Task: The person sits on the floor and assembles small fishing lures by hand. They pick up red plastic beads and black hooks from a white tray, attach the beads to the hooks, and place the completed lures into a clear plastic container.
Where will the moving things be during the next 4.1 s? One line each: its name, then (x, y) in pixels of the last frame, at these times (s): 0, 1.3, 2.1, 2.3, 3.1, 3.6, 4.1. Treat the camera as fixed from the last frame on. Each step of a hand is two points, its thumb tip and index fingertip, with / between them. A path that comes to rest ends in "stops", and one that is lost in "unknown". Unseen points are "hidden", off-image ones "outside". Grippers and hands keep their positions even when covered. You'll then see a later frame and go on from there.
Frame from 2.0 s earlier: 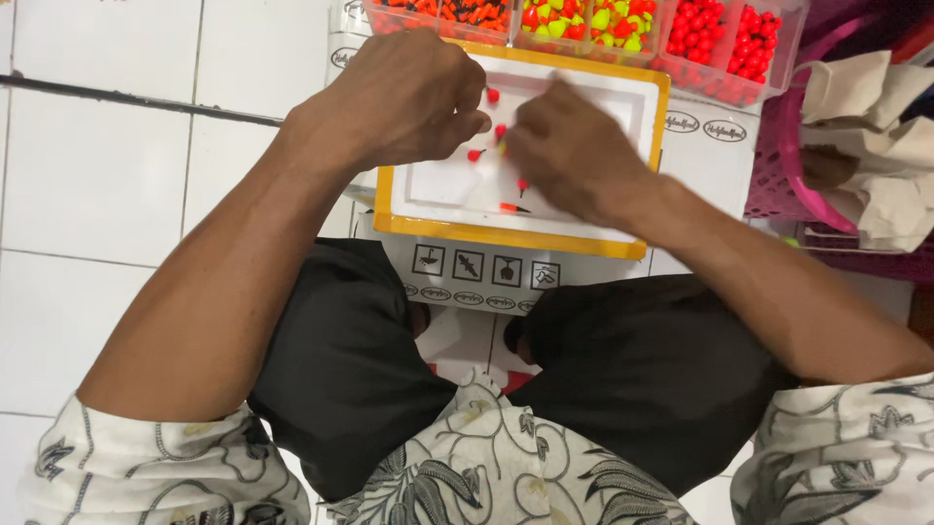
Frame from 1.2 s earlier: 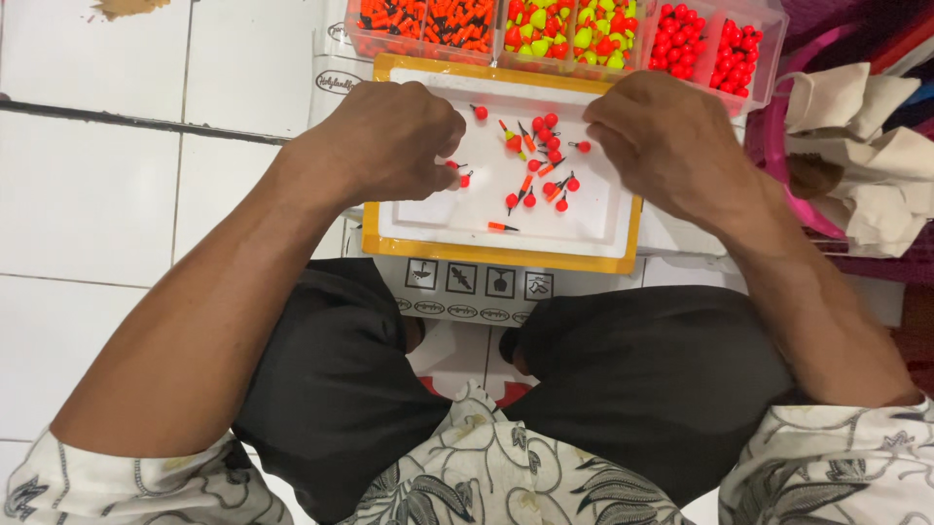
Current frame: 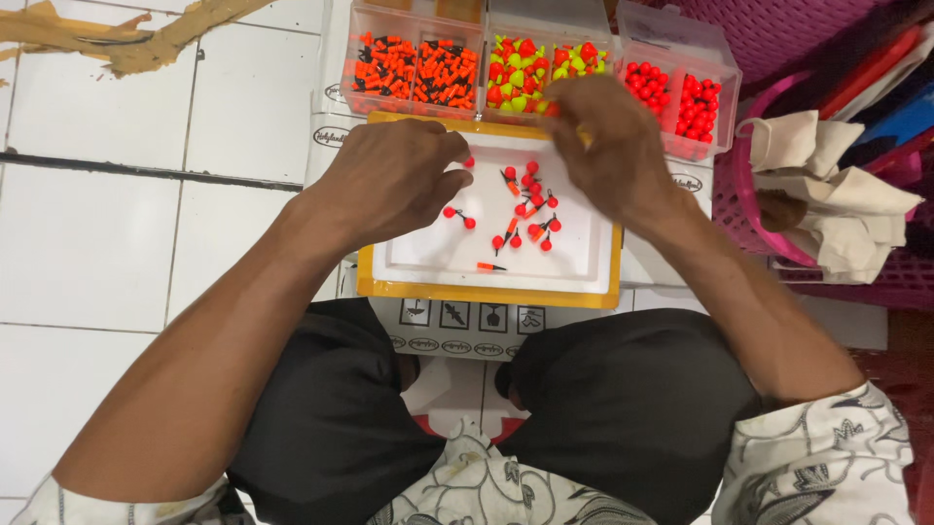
left hand: (463, 177)/(456, 159) (453, 183)/(446, 166) (447, 182)/(425, 178) (446, 184)/(426, 178) (441, 186)/(427, 172) (437, 186)/(423, 177) (436, 187)/(431, 166)
right hand: (539, 116)/(545, 103) (537, 89)/(537, 99) (544, 85)/(551, 111) (546, 89)/(552, 112) (520, 89)/(515, 112) (552, 80)/(550, 95) (553, 88)/(538, 91)

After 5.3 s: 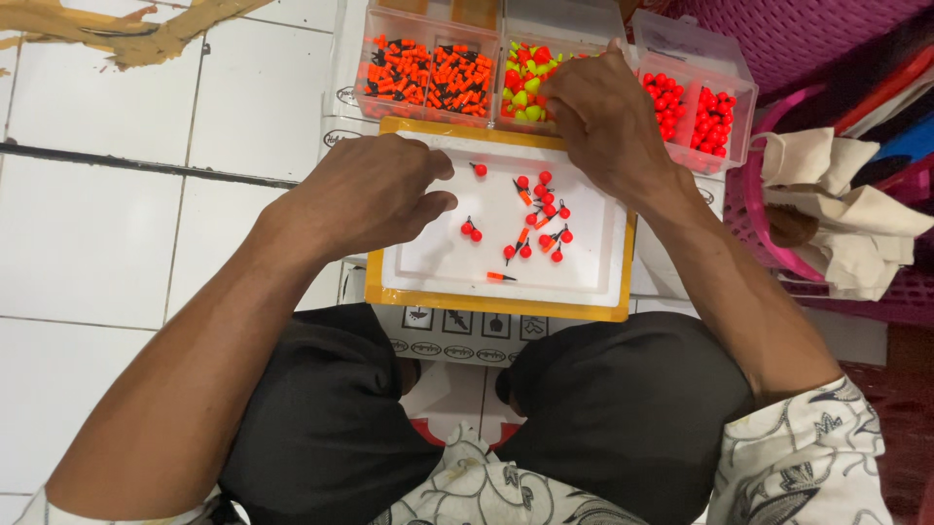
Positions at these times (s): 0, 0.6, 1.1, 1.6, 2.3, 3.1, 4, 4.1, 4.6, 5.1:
left hand: (447, 199)/(442, 171) (446, 198)/(441, 170) (444, 200)/(439, 173) (445, 201)/(439, 175) (443, 201)/(439, 174) (444, 197)/(439, 169) (447, 196)/(444, 166) (447, 195)/(447, 166) (457, 196)/(446, 178) (459, 216)/(435, 206)
right hand: (559, 94)/(550, 103) (567, 88)/(547, 75) (565, 89)/(552, 76) (551, 95)/(547, 88) (550, 102)/(547, 92) (577, 92)/(572, 86) (557, 132)/(552, 108) (577, 131)/(570, 118) (566, 195)/(546, 189) (557, 209)/(581, 223)

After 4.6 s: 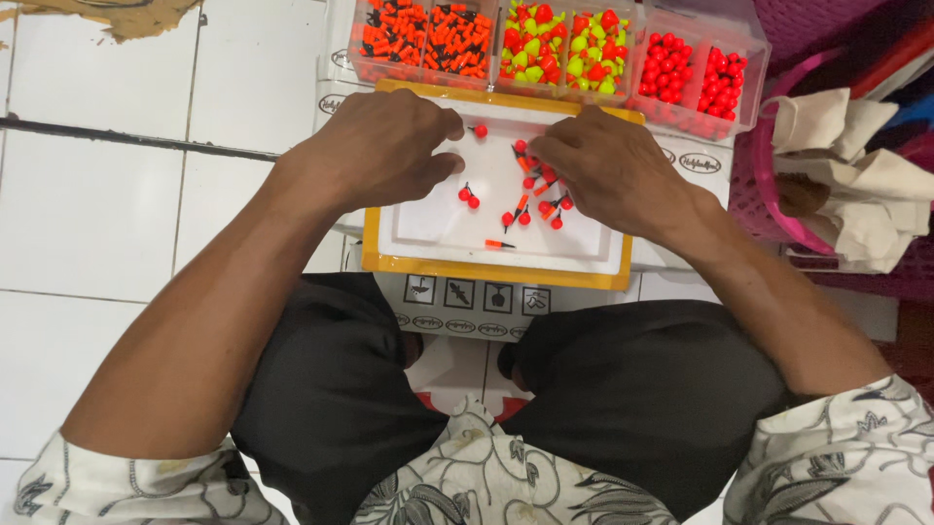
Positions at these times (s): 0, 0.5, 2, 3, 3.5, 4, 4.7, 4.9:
red ball float with black stem: (464, 194) (464, 194) (464, 194) (465, 199) (492, 187) (529, 170) (704, 89) hidden
left hand: (453, 160)/(443, 144) (455, 182)/(431, 172) (448, 182)/(432, 172) (454, 212)/(469, 194) (478, 156)/(490, 157) (518, 177)/(528, 166) (481, 191)/(489, 167) (465, 169)/(465, 145)
right hand: (566, 160)/(545, 154) (555, 174)/(580, 188) (678, 94)/(673, 91) (573, 163)/(562, 164) (563, 161)/(553, 164) (536, 177)/(530, 166) (695, 60)/(681, 63) (692, 78)/(693, 64)

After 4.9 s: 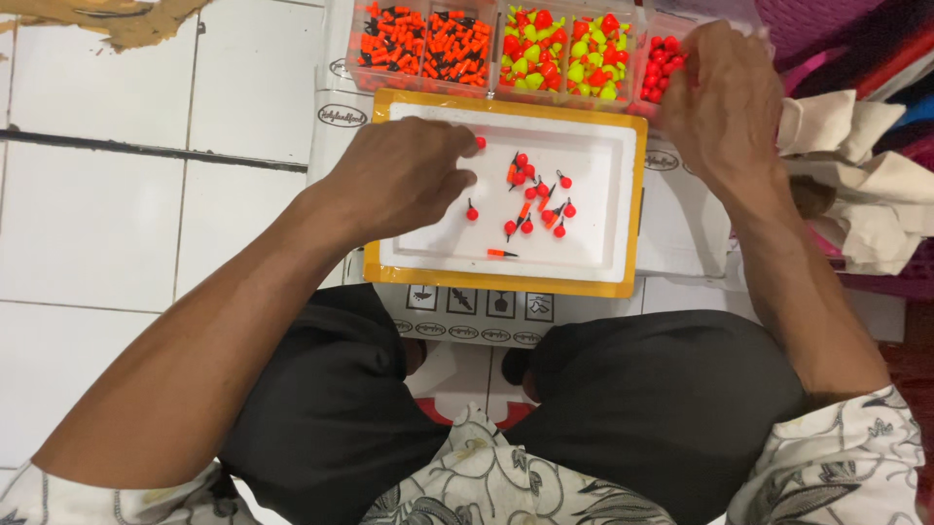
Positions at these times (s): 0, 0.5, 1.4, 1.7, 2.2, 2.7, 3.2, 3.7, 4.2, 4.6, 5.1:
red ball float with black stem: (480, 141) hidden hidden hidden (554, 151) (740, 103) hidden hidden hidden hidden hidden
red ball float with black stem: (471, 213) (471, 213) (471, 213) (471, 213) (471, 213) (471, 213) (471, 213) (471, 213) (471, 213) (487, 218) (495, 207)
left hand: (465, 177)/(465, 152) (463, 166)/(476, 147) (451, 165)/(474, 155) (467, 158)/(485, 154) (559, 151)/(564, 141) (528, 168)/(503, 177) (477, 171)/(464, 175) (459, 213)/(455, 193) (459, 204)/(472, 201) (448, 203)/(460, 213) (492, 203)/(486, 195)
right hand: (694, 81)/(695, 67) (706, 80)/(699, 105) (555, 198)/(545, 190) (584, 219)/(564, 210) (560, 154)/(565, 153) (727, 82)/(715, 72) (727, 88)/(733, 98) (726, 83)/(752, 110) (615, 121)/(617, 122) (565, 175)/(566, 179) (530, 204)/(524, 203)

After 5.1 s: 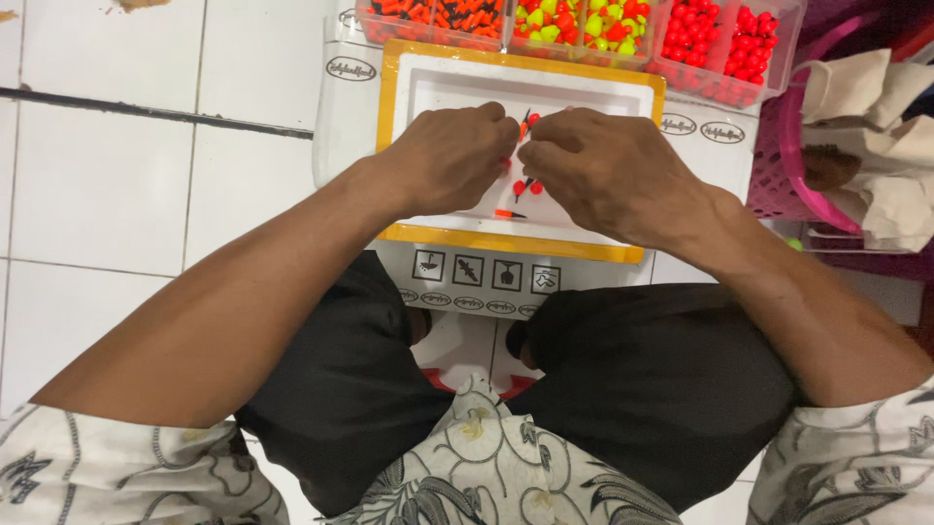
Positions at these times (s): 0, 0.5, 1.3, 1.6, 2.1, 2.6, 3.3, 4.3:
red ball float with black stem: (505, 166) (530, 144) hidden hidden hidden hidden hidden hidden
red ball float with black stem: (534, 120) (534, 120) (534, 120) hidden hidden hidden (515, 123) hidden
left hand: (501, 162)/(496, 155) (531, 157)/(530, 164) (512, 133)/(516, 110) (521, 143)/(543, 117) (481, 134)/(505, 139) (486, 127)/(500, 124) (505, 114)/(515, 105) (545, 107)/(558, 86)
right hand: (541, 160)/(535, 158) (562, 144)/(545, 149) (789, 68)/(789, 75) (777, 64)/(770, 73) (775, 64)/(768, 80) (757, 53)/(783, 98) (669, 68)/(650, 78) (621, 57)/(607, 52)

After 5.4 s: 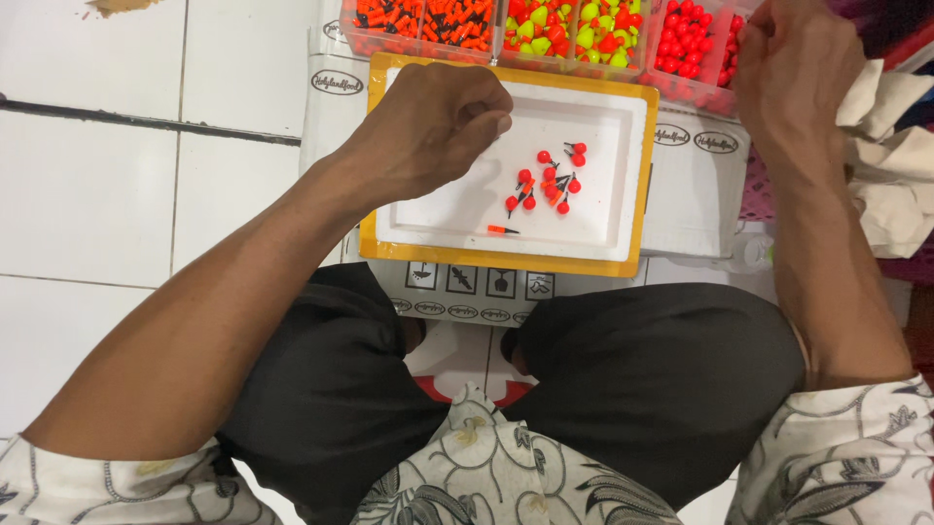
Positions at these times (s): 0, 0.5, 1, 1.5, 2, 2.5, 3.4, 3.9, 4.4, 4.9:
slim orange float with black tip: (499, 229) (499, 229) (499, 229) (499, 229) (499, 229) (499, 229) (477, 225) (495, 177) (512, 138) hidden
left hand: (499, 119)/(494, 135) (500, 121)/(495, 137) (496, 122)/(491, 137) (488, 180)/(471, 156) (458, 176)/(451, 168) (459, 198)/(449, 182) (459, 169)/(456, 163) (474, 138)/(473, 148) (479, 148)/(490, 152) (426, 11)/(430, 6)
right hand: (754, 31)/(761, 38) (761, 28)/(756, 37) (787, 15)/(790, 32) (587, 186)/(588, 171) (507, 215)/(512, 217) (568, 186)/(586, 161) (495, 184)/(517, 194) (529, 158)/(522, 176) (529, 128)/(524, 145) (539, 132)/(541, 126)

